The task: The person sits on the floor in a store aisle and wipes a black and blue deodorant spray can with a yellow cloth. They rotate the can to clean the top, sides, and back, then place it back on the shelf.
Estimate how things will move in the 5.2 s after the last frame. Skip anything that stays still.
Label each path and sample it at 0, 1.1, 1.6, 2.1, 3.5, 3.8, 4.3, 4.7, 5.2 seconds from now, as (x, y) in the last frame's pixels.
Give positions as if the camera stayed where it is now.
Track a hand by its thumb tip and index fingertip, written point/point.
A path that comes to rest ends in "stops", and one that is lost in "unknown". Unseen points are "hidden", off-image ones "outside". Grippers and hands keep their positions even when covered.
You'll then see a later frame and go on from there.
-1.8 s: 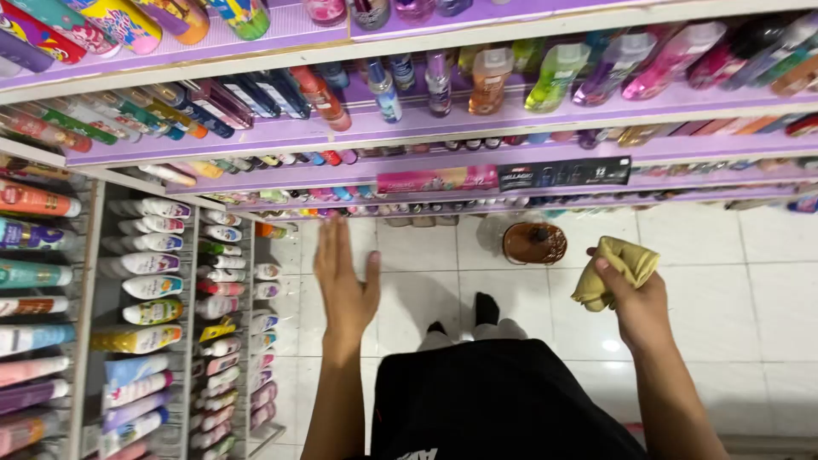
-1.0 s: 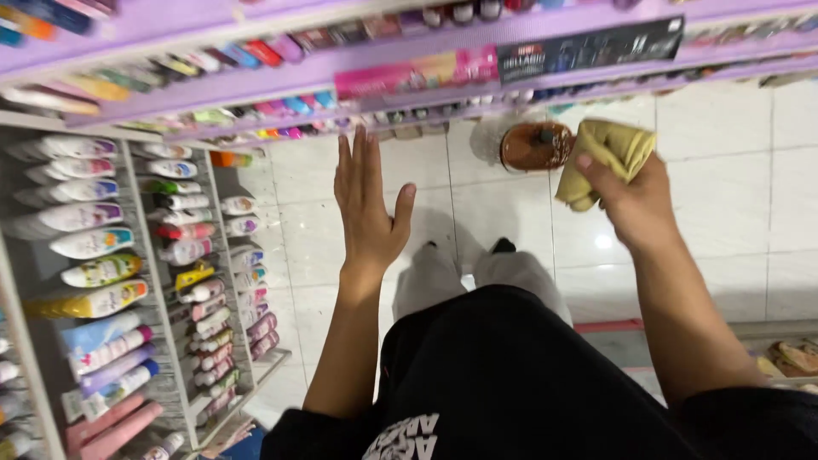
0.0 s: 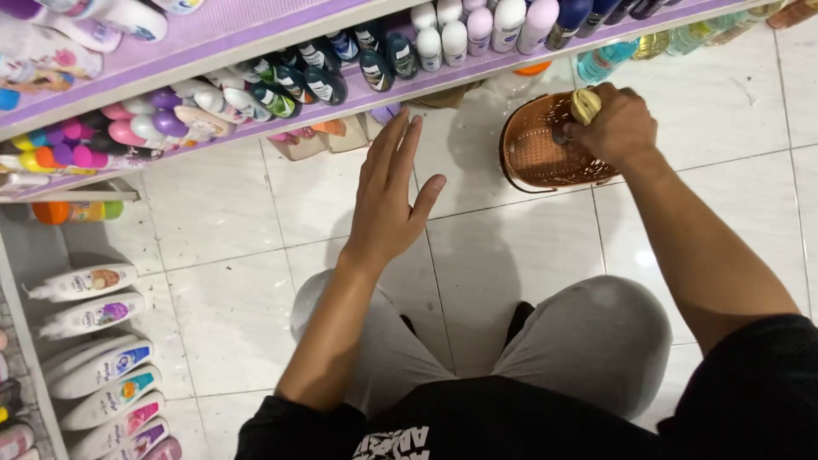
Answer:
yellow cloth: (585, 105) (609, 87) (554, 54) outside outside (329, 156) (422, 106) outside (502, 94)
black and blue deodorant spray can: (566, 132) (562, 106) (429, 34) (162, 33) outside outside outside (298, 11) (17, 14)
left hand: (441, 175)/(419, 122) (475, 159)/(452, 97) (464, 87)/outside outside unknown
right hand: (565, 131)/(596, 100) (581, 100)/(608, 72) unknown

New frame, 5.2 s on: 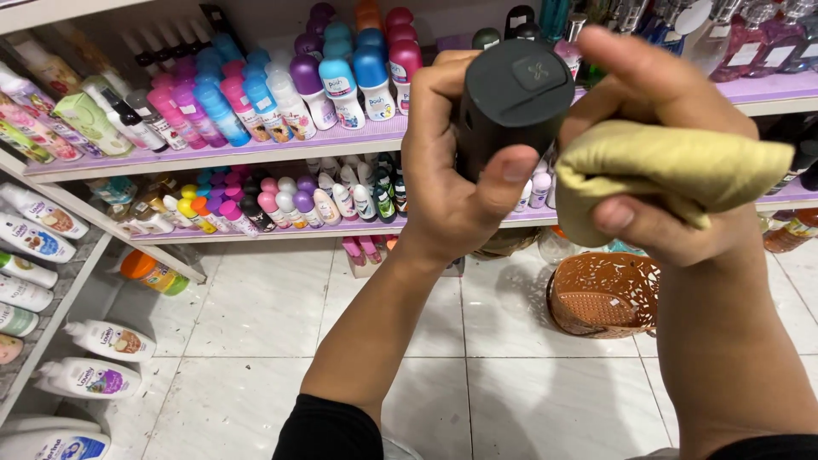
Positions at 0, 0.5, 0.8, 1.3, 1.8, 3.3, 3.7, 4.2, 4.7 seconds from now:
yellow cloth: (667, 172) (671, 186) (651, 198) (641, 206) (641, 204) (693, 129) (614, 157) (617, 146) (622, 129)
black and blue deodorant spray can: (511, 112) (529, 119) (521, 111) (502, 141) (516, 141) (490, 122) (508, 149) (520, 147) (531, 154)
left hand: (522, 153)/(497, 77) (554, 161)/(512, 58) (529, 143)/(522, 48) (542, 174)/(489, 105) (527, 186)/(512, 62) (531, 178)/(480, 56) (561, 177)/(531, 90) (570, 170)/(541, 92) (572, 177)/(549, 95)
right hand: (600, 212)/(593, 34) (619, 237)/(601, 66) (603, 252)/(587, 68) (598, 263)/(564, 92) (597, 264)/(568, 83) (623, 143)/(648, 47) (545, 142)/(564, 110) (547, 135)/(577, 114) (549, 121)/(583, 108)

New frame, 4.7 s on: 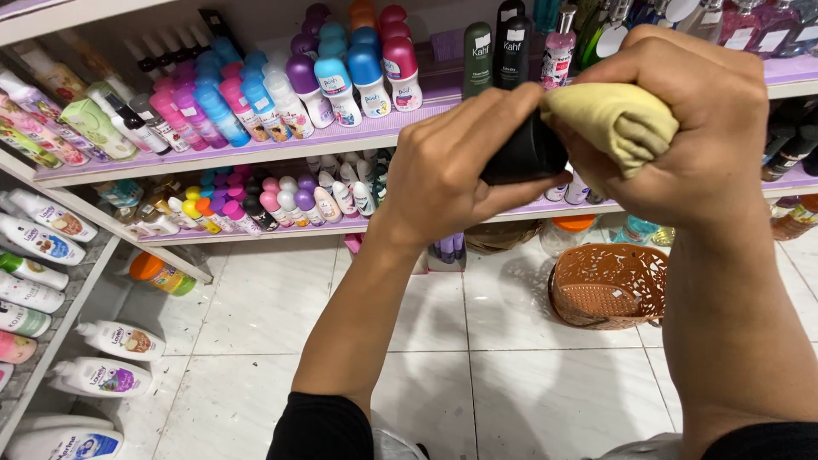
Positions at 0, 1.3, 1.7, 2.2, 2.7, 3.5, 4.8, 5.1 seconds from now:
yellow cloth: (611, 123) (617, 127) (605, 131) (607, 149) (665, 84) (637, 119) (668, 109) (668, 142)
black and blue deodorant spray can: (521, 149) (510, 148) (517, 153) (522, 160) (472, 127) (486, 123) (510, 131) (490, 124)
left hand: (563, 172)/(537, 90) (555, 192)/(535, 101) (557, 191)/(538, 97) (554, 196)/(547, 108) (444, 93)/(477, 32) (462, 118)/(473, 23) (533, 172)/(502, 64) (525, 161)/(478, 68)
right hand: (538, 117)/(573, 103) (543, 121)/(581, 105) (536, 130)/(570, 110) (554, 154)/(564, 122) (602, 84)/(616, 31) (561, 129)/(589, 40) (602, 126)/(612, 47) (620, 145)/(604, 86)

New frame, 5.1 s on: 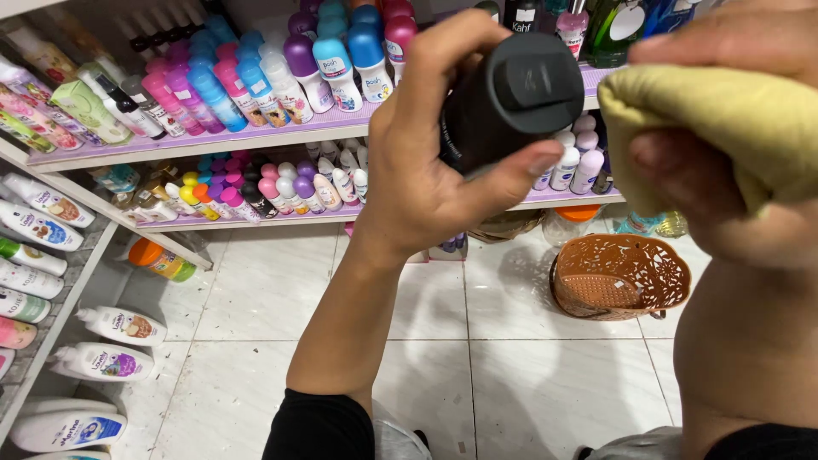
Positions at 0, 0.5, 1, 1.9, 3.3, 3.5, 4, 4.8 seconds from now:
yellow cloth: (709, 128) (677, 188) (704, 193) (741, 93) (701, 171) (704, 194) (677, 225) (746, 163)
black and blue deodorant spray can: (511, 105) (512, 125) (527, 121) (543, 115) (522, 170) (521, 172) (510, 164) (528, 128)
left hand: (549, 147)/(500, 40) (569, 140)/(514, 56) (565, 128)/(525, 45) (577, 128)/(544, 53) (569, 226)/(578, 133) (563, 224)/(582, 138) (561, 180)/(572, 124) (525, 160)/(532, 58)
right hand: (653, 131)/(638, 63) (607, 102)/(662, 150) (600, 134)/(599, 175) (665, 88)/(640, 60) (636, 175)/(613, 144) (637, 191)/(604, 172) (586, 255)/(574, 235) (644, 180)/(653, 83)

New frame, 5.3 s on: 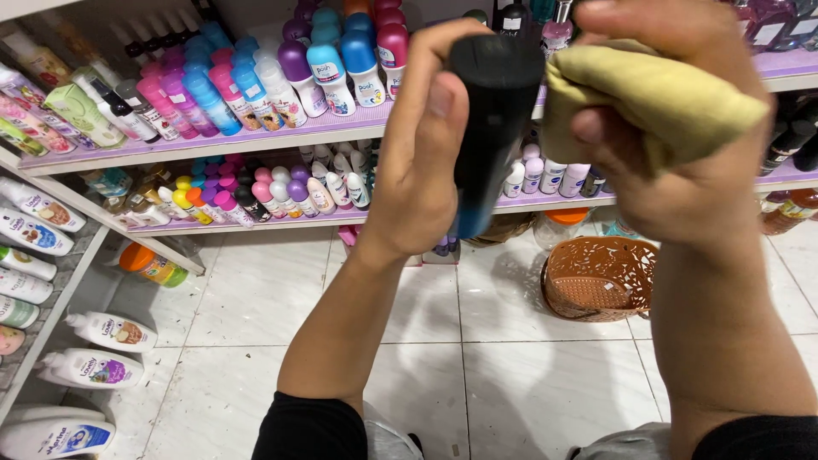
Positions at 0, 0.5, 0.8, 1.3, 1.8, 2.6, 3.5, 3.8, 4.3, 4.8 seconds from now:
yellow cloth: (649, 105) (537, 177) (616, 124) (679, 66) (579, 148) (597, 76) (570, 86) (518, 93) (447, 132) (513, 126)
black and blue deodorant spray can: (488, 130) (441, 128) (484, 147) (547, 174) (386, 129) (474, 152) (455, 122) (463, 128) (389, 113) (376, 112)
left hand: (448, 84)/(494, 41) (372, 64)/(431, 50) (437, 70)/(469, 38) (501, 102)/(567, 50) (260, 39)/(415, 29) (427, 55)/(492, 44) (384, 44)/(405, 27) (398, 64)/(436, 16) (287, 43)/(343, 6) (261, 29)/(352, 3)
right hand: (583, 121)/(573, 52) (489, 174)/(493, 127) (562, 128)/(574, 73) (629, 60)/(646, 17) (571, 152)/(551, 105) outside (624, 28)/(591, 51) (467, 158)/(509, 36) (476, 190)/(451, 131) (557, 150)/(552, 159)

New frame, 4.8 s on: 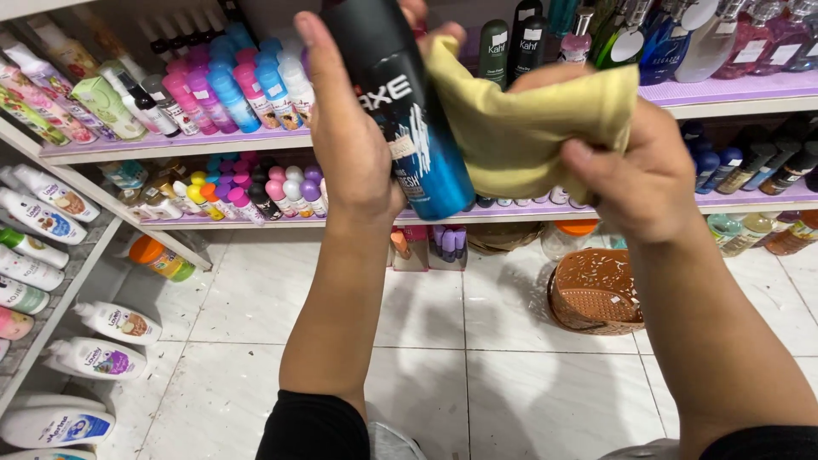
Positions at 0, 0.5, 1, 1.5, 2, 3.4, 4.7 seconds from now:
yellow cloth: (530, 128) (544, 166) (599, 88) (529, 155) (499, 154) (532, 244) (502, 311)
black and blue deodorant spray can: (403, 109) (478, 133) (496, 126) (450, 116) (441, 163) (485, 240) (495, 227)
left hand: (307, 26)/(387, 9) (431, 56)/(440, 40) (456, 72)/(453, 44) (397, 35)/(418, 24) (410, 162)/(408, 121) (428, 218)/(476, 201) (469, 225)/(497, 211)
right hand: (572, 150)/(566, 161) (556, 193)/(525, 84) (582, 99)/outside (505, 172)/(510, 116) (482, 165)/(493, 137) (511, 248)/(506, 227) (483, 295)/(473, 293)

